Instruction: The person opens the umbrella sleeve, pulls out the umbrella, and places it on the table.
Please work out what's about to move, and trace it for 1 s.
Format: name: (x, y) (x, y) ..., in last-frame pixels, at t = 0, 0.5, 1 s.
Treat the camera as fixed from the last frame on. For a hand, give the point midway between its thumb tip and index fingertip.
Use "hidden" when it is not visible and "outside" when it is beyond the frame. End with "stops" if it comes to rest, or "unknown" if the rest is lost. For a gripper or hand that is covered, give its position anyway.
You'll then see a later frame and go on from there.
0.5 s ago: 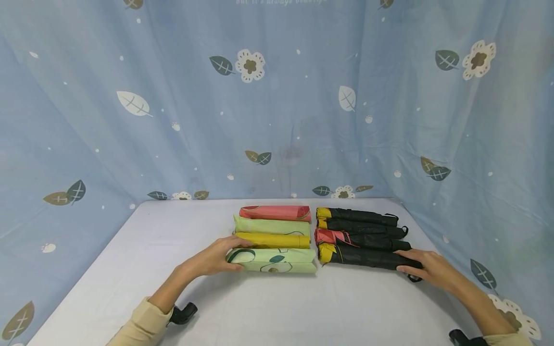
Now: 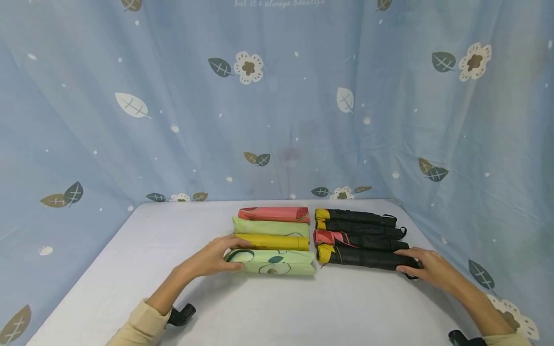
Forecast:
right hand: (397, 263) (395, 261) (388, 253)

